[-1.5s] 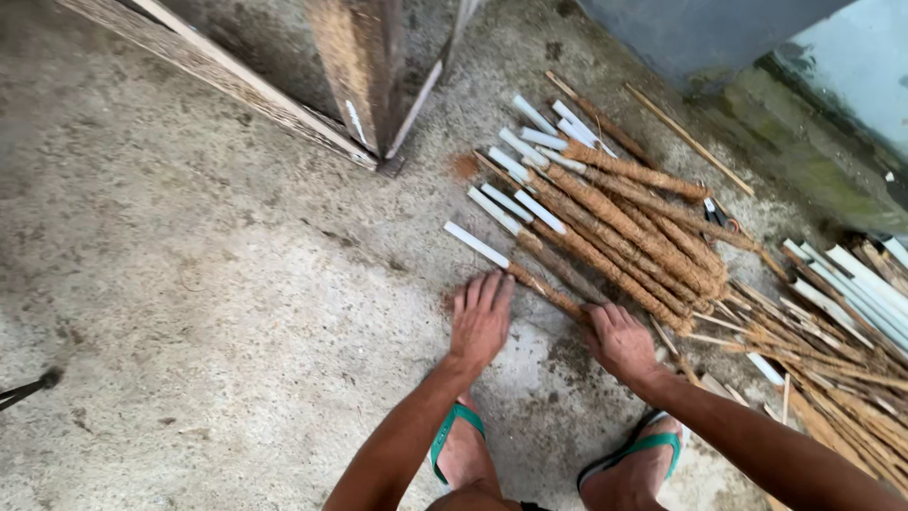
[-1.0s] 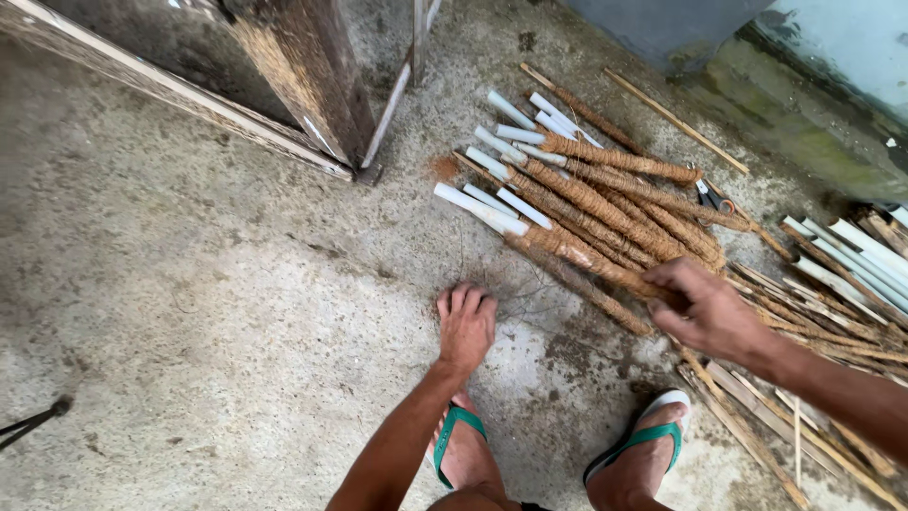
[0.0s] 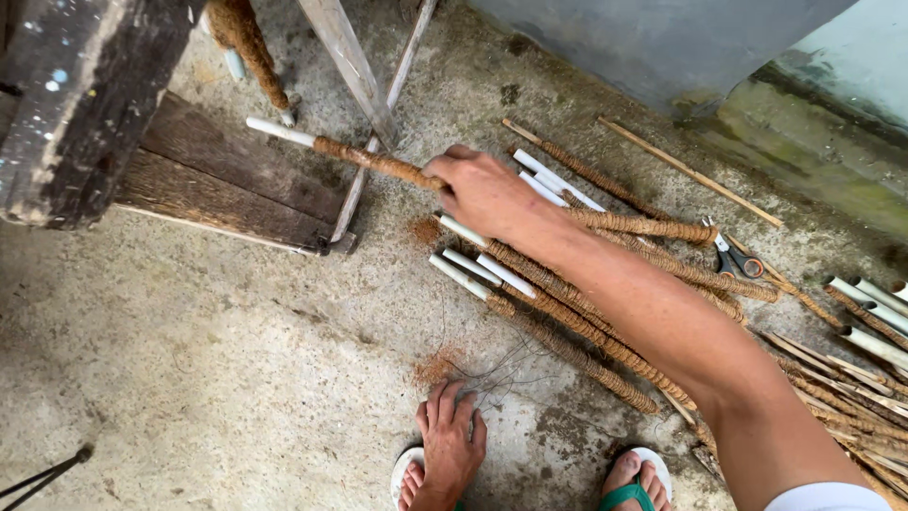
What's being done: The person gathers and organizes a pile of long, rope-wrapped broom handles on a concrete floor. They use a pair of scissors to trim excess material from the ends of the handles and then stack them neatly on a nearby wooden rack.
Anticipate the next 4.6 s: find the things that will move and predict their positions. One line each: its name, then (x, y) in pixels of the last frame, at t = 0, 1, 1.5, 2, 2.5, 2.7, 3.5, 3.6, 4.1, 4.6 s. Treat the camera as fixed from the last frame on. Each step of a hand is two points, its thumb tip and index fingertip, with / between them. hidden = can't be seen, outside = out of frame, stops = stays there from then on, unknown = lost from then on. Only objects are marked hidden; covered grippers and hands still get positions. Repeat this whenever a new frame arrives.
short rope-wrapped pole with white tip: (365, 159) (376, 54) (369, 75) (355, 68) stops
rope-wrapped pole with pale tip: hidden hidden hidden hidden (564, 259) (589, 227) (318, 24) (330, 34) (349, 36) (349, 36)
left hand: (477, 415)/(472, 394) (479, 416)/(473, 391) (477, 419)/(473, 390) (472, 416)/(466, 393) (470, 408)/(458, 383) (457, 390)/(435, 362) (455, 350)/(404, 308) (454, 349)/(403, 307) (449, 354)/(398, 310) (446, 357)/(394, 311)
right hand: (447, 197)/(428, 185) (461, 80)/(444, 73) (440, 123)/(434, 65) (570, 219)/(573, 211) (656, 311)/(648, 281) (707, 292)/(687, 254) (389, 46)/(377, 29) (399, 53)/(391, 32) (599, 198)/(600, 179) (632, 279)/(631, 239)

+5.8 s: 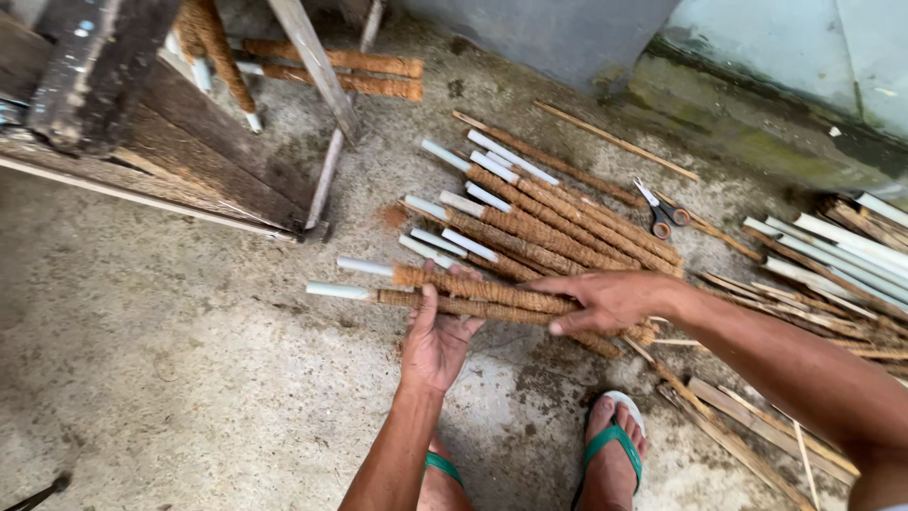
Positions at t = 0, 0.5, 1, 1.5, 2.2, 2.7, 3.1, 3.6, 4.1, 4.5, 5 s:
pair of rope-wrapped poles with pale tips: (468, 297) (528, 207) (434, 44) (330, 12) (319, 21) (319, 21) (319, 21) (319, 21) (319, 21) hidden hidden
pair of rope-wrapped poles with white tips: hidden hidden hidden hidden (564, 201) (562, 200) (501, 243) (456, 266) (560, 73) (383, 33) (328, 33)
left hand: (425, 285)/(436, 260) (449, 228)/(464, 212) (434, 282)/(382, 258) (437, 286)/(389, 258) (434, 294)/(384, 262) (433, 298)/(383, 264) (502, 270)/(478, 240) (412, 252)/(426, 244) (434, 271)/(387, 249) (441, 288)/(389, 258) (441, 289)/(390, 257)
right hand: (554, 329)/(531, 283) (666, 235)/(642, 208) (517, 77)/(514, 44) (375, 18)/outside (582, 218)/(586, 195) (593, 238)/(601, 197) (559, 289)/(554, 248) (570, 258)/(551, 236) (684, 93)/(678, 73) (456, 43)/(456, 22) (405, 37)/outside

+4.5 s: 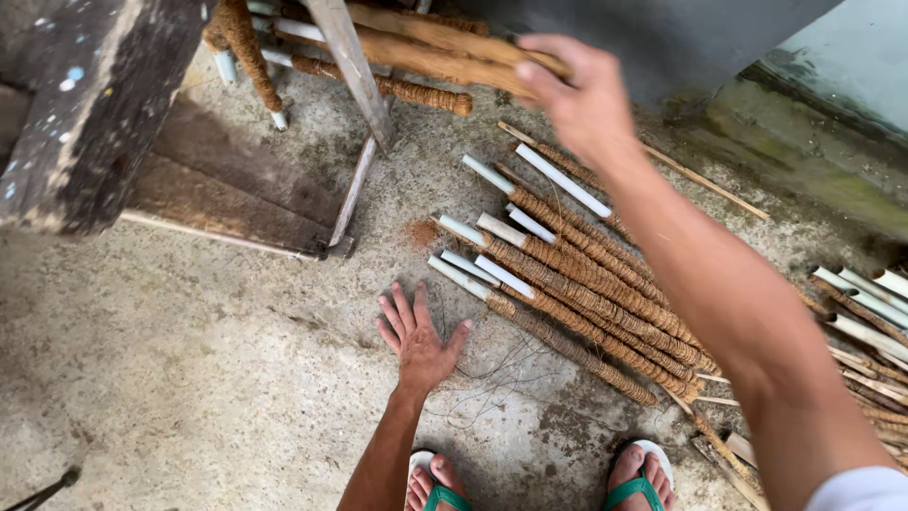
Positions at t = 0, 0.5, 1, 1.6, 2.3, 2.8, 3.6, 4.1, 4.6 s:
pair of rope-wrapped poles with white tips: (433, 47) (368, 36) stops
pair of rope-wrapped poles, one with long white tip: (585, 227) (585, 227) (585, 227) (607, 206) (595, 247) (603, 235) (516, 309) (485, 374) (565, 310)
left hand: (471, 324)/(416, 284) (471, 325)/(417, 284) (469, 328)/(413, 284) (469, 330)/(415, 285) (468, 332)/(415, 285) (464, 337)/(414, 288) (518, 354)/(526, 340) (503, 380)/(508, 370) (526, 378)/(535, 341)
right hand: (522, 74)/(523, 46) (460, 57)/(469, 11) (636, 253)/(644, 214) (640, 239)/(652, 222) (637, 283)/(641, 263) (671, 295)/(666, 280) (599, 349)/(590, 296) (556, 437)/(532, 369) (738, 354)/(710, 311)

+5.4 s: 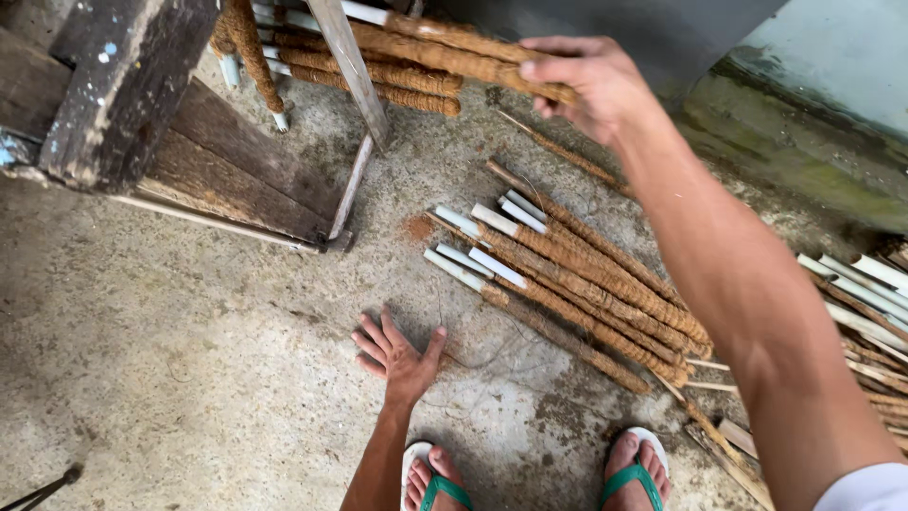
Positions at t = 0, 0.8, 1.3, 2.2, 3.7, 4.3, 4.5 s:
pair of rope-wrapped poles, one with long white tip: (440, 48) (385, 30) (385, 30) (385, 30) hidden hidden hidden
pair of thick and thin rope-wrapped poles: (575, 275) (575, 275) (575, 275) (575, 275) (574, 287) (559, 294) (533, 287)
left hand: (446, 334)/(379, 310) (449, 337)/(381, 309) (446, 337)/(376, 308) (442, 342)/(381, 309) (570, 301)/(568, 302) (562, 337)/(547, 332) (585, 356)/(559, 332)
right hand: (524, 71)/(520, 50) (538, 132)/(544, 118) (550, 207)/(546, 226) outside/(548, 509) (618, 341)/(640, 303) (634, 346)/(648, 296) (624, 346)/(637, 291)

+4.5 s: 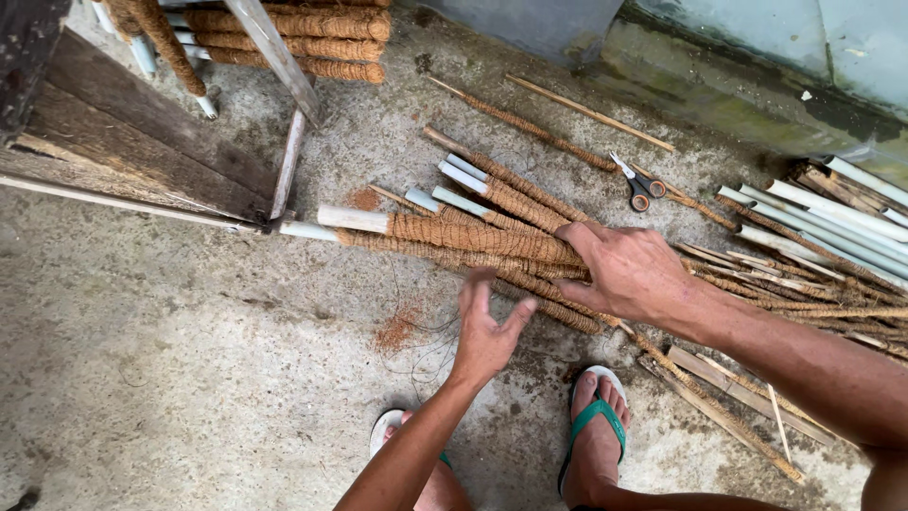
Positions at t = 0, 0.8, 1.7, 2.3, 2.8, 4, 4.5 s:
pair of thick and thin rope-wrapped poles: (475, 244) (546, 243) outside outside outside stops
bunch of three long rope-wrapped poles: (536, 202) (536, 202) (536, 202) (536, 202) (536, 202) (520, 220) (408, 290)
left hand: (528, 300)/(502, 282) (253, 343)/(260, 341) (306, 333)/(269, 333) (416, 388)/(419, 392) (351, 291)/(310, 276) (459, 302)/(432, 276) (352, 297)/(354, 279)
right hand: (562, 285)/(569, 231) (645, 262)/(639, 227) (361, 34)/outside (324, 11)/outside (498, 203)/(522, 161) (507, 243)/(498, 198) (449, 320)/(413, 248)

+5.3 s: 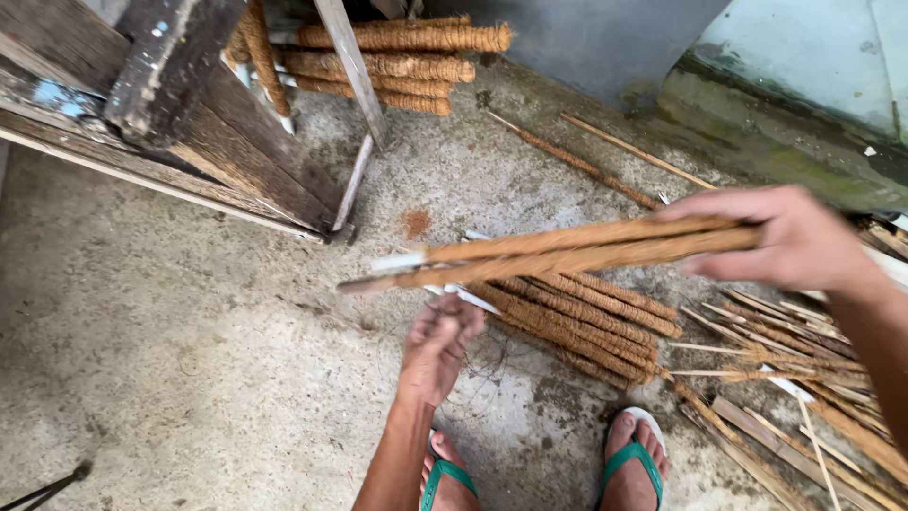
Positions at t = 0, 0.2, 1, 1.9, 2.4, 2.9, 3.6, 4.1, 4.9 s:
bunch of three long rope-wrapped poles: (560, 253) (660, 163) (661, 106) (660, 227) (665, 252) (647, 293) (626, 217) (630, 247) (487, 225)
left hand: (442, 316)/(452, 304) (428, 320)/(446, 330) (421, 302)/(375, 268) (376, 283)/(398, 285) (354, 289)/(374, 290) (343, 295)/(364, 295) (426, 326)/(442, 334) (446, 362)/(391, 313) (514, 254)/(495, 208)
right hand: (701, 270)/(671, 222) (814, 214)/(799, 154) (892, 177)/(869, 122) (848, 199)/(832, 184) (856, 235)/(839, 202) (853, 261)/(836, 220) (843, 236)/(832, 195) (822, 256)/(810, 219) (663, 181)/(658, 171)

